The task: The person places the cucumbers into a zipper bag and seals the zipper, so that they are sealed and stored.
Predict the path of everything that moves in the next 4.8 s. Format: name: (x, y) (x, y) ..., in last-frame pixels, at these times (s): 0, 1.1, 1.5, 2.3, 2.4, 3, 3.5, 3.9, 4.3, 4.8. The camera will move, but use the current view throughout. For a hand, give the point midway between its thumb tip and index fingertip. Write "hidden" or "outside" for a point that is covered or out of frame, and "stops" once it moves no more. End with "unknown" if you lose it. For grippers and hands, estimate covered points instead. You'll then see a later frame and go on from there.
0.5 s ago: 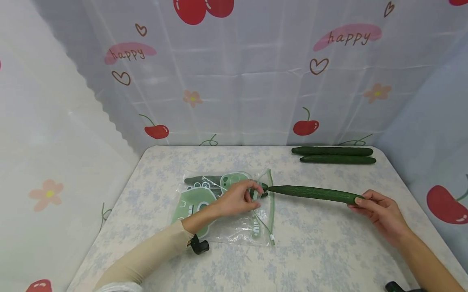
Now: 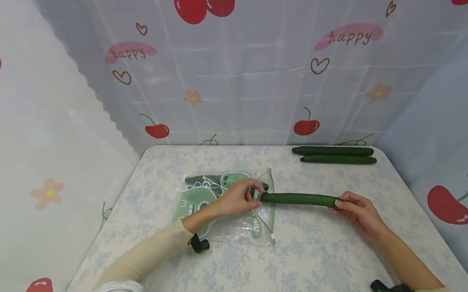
long green cucumber: (297, 199) (265, 199) (261, 198) (265, 203) stops
right hand: (340, 204) (300, 203) (284, 202) (270, 206) (268, 206) (271, 204) (270, 203) (279, 196) (312, 182) (349, 162)

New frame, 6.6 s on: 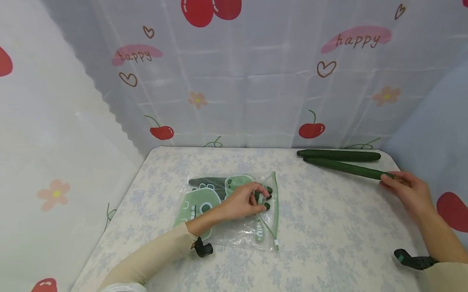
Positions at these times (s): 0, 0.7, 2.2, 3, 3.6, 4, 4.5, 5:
long green cucumber: hidden (344, 176) (331, 196) (298, 206) (272, 208) (266, 209) (265, 210) (267, 214)

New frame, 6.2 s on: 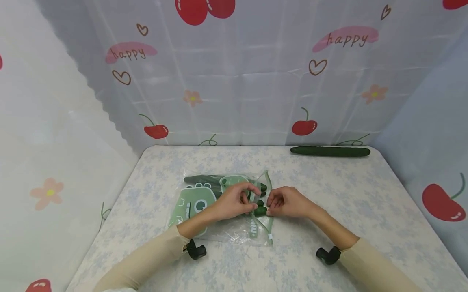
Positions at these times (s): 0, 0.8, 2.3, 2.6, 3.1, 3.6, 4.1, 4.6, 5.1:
long green cucumber: (259, 211) (232, 218) stops
long green cucumber: (331, 151) (331, 151) hidden (330, 154) (326, 156) (327, 160) (324, 172) (332, 185) (312, 198)
right hand: (270, 210) (301, 185) unknown

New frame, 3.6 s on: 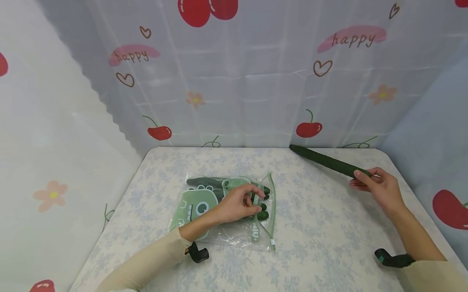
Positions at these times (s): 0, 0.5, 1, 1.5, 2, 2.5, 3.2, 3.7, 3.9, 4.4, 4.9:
long green cucumber: (331, 163) (328, 176) (336, 189) (315, 202) (290, 201) (268, 198) (263, 197) stops
right hand: (361, 176) (368, 187) (384, 199) (363, 206) (332, 203) (306, 199) (276, 196) (271, 199) (275, 197) (276, 197) (271, 198)

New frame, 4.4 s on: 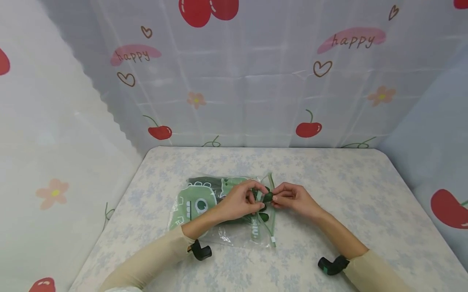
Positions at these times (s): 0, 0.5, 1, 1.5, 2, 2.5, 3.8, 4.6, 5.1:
long green cucumber: (265, 197) (262, 197) (243, 197) (224, 196) stops
left hand: (267, 199) (268, 200) (271, 201) (286, 204) (276, 211) (261, 234) (257, 240) (261, 241) (267, 235)
right hand: (275, 196) (271, 197) (283, 202) (303, 209) (295, 228) (278, 244) (275, 243) (273, 236) (275, 233)

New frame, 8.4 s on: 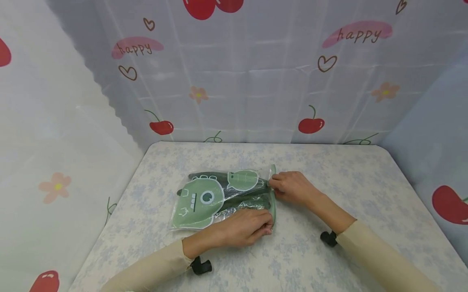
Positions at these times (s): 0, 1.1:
right hand: (280, 189) (281, 169)

